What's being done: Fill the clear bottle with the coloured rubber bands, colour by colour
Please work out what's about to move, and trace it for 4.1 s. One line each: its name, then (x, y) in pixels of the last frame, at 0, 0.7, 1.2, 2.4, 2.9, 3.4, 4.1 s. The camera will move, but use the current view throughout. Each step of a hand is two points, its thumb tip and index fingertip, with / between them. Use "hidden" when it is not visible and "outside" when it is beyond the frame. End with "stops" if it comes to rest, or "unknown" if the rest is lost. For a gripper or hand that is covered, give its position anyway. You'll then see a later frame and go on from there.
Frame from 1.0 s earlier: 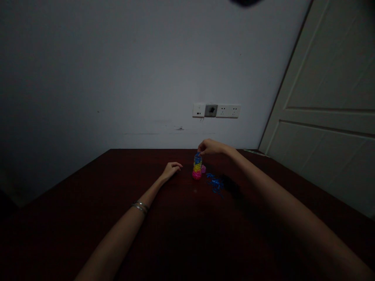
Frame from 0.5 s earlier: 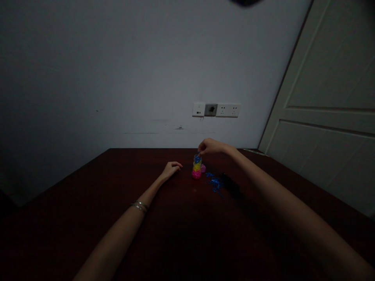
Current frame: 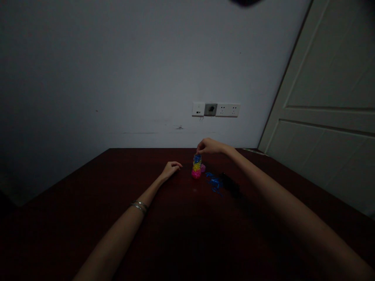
bunch of blue rubber bands: hidden hidden hidden (215, 183) (203, 149) (197, 154) (198, 155)
left hand: (179, 168)/(182, 167) (176, 162)/(178, 161) (204, 155)/(205, 157) (216, 183)/(217, 184) (204, 150)/(203, 149) (198, 154)/(197, 153) (199, 163)/(198, 154)
right hand: (198, 154)/(197, 155) (231, 165)/(229, 168) (240, 170)/(237, 171) (240, 171)/(238, 172) (240, 171)/(238, 172) (240, 171)/(237, 172) (236, 164)/(233, 163)

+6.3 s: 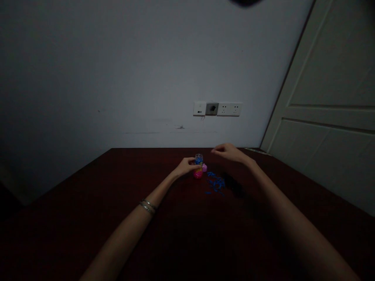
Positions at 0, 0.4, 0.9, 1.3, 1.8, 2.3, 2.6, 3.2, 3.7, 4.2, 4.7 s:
bunch of blue rubber bands: hidden (211, 175) (211, 177) (212, 183) (212, 184) (213, 167) (204, 150) (198, 156) hidden hidden hidden
left hand: (202, 167)/(201, 164) (199, 167)/(198, 161) (186, 152)/(185, 152) (181, 152)/(182, 157) (176, 157)/(177, 162) (177, 160)/(178, 164) (176, 160)/(178, 164) (176, 160)/(178, 165) (176, 160)/(178, 165) (169, 156)/(173, 160) (227, 189)/(222, 184)
right hand: (213, 154)/(210, 156) (218, 172)/(207, 172) (212, 176)/(210, 178) (216, 185)/(212, 183) (217, 182)/(213, 185) (215, 167)/(212, 167) (207, 152)/(204, 153) (201, 154)/(198, 156) (215, 156)/(213, 158) (237, 169)/(236, 169) (238, 169)/(237, 169)

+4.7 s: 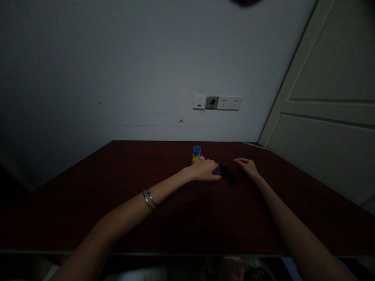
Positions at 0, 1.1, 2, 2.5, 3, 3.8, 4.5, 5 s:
bunch of blue rubber bands: (217, 173) (217, 172) (198, 142) (198, 144) (197, 148) hidden hidden hidden
left hand: (222, 177)/(218, 173) (216, 173)/(217, 173) (198, 142)/(199, 141) (197, 144)/(197, 143) (198, 146)/(198, 146) (198, 147)/(199, 143) (185, 155)/(185, 156) (185, 175)/(185, 173)
right hand: (235, 161)/(234, 161) (235, 161)/(233, 161) (234, 161)/(233, 161) (234, 161)/(233, 161) (233, 161)/(233, 161) (234, 161)/(233, 161) (221, 171)/(219, 171) (220, 169)/(219, 171)

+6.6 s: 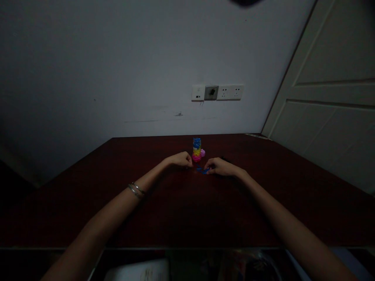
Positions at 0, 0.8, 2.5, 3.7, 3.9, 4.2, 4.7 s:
bunch of blue rubber bands: (206, 170) (205, 159) hidden hidden hidden hidden hidden
left hand: (193, 167)/(190, 168) (198, 151)/(197, 145) (199, 151)/(200, 147) (193, 152)/(192, 156) (200, 173)/(202, 167) (202, 176)/(204, 171) (201, 171)/(201, 173)
right hand: (208, 173)/(204, 171) (208, 159)/(206, 159) (188, 135)/(194, 147) (218, 174)/(208, 166) (217, 177)/(208, 166) (217, 176)/(209, 171) (216, 173)/(210, 171)

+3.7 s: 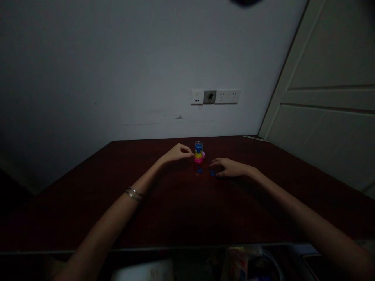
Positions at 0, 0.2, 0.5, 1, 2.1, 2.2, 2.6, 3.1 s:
small pinch of blue rubber bands: (200, 172) (200, 172) (202, 172) hidden hidden (208, 135) (197, 129) (201, 137)
small pinch of blue rubber bands: (212, 173) (212, 173) (214, 174) (213, 173) (213, 174) (213, 175) (212, 174) (211, 163)
left hand: (193, 155)/(192, 158) (200, 175)/(202, 169) (202, 177)/(204, 172) (201, 172)/(201, 175) (209, 148)/(209, 147) (207, 137)/(206, 137) (195, 129)/(196, 130) (199, 137)/(199, 137)
right hand: (217, 175)/(208, 168) (216, 178)/(207, 168) (217, 177)/(208, 173) (216, 174)/(210, 173) (216, 174)/(210, 173) (216, 174)/(210, 173) (215, 174)/(210, 172) (214, 163)/(209, 162)

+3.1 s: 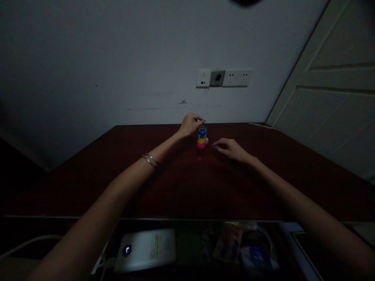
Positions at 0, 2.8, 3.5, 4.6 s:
small pinch of blue rubber bands: (213, 148) (203, 130) hidden hidden
left hand: (203, 121)/(203, 122) (205, 134)/(206, 133) (207, 133)/(207, 131) (204, 134)/(204, 128)
right hand: (216, 148)/(211, 147) (204, 131)/(206, 133) (201, 153)/(204, 153) (209, 122)/(207, 123)

